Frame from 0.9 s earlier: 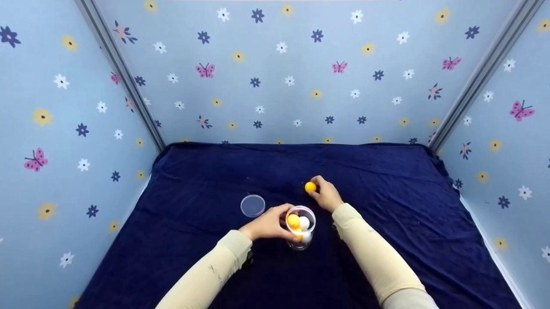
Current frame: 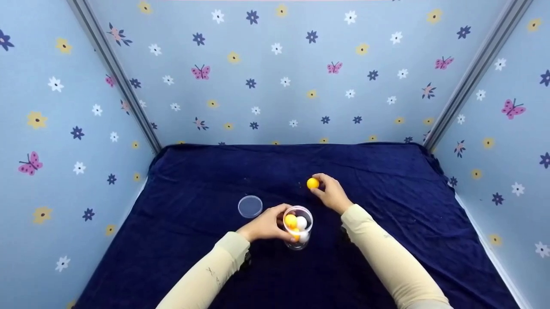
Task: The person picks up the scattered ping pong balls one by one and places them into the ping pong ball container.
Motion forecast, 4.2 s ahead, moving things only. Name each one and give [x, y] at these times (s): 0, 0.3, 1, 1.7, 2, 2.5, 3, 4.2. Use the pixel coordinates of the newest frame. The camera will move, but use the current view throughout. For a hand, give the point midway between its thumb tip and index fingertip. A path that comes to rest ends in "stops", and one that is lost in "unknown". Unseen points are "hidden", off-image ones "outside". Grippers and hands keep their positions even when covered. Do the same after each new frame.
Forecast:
orange ping pong ball: [313, 184] [315, 183] [317, 185] [319, 190] [318, 195] [310, 204] [306, 212] [305, 217]
right hand: [306, 179] [308, 180] [310, 182] [313, 187] [311, 191] [303, 201] [299, 210] [297, 213]

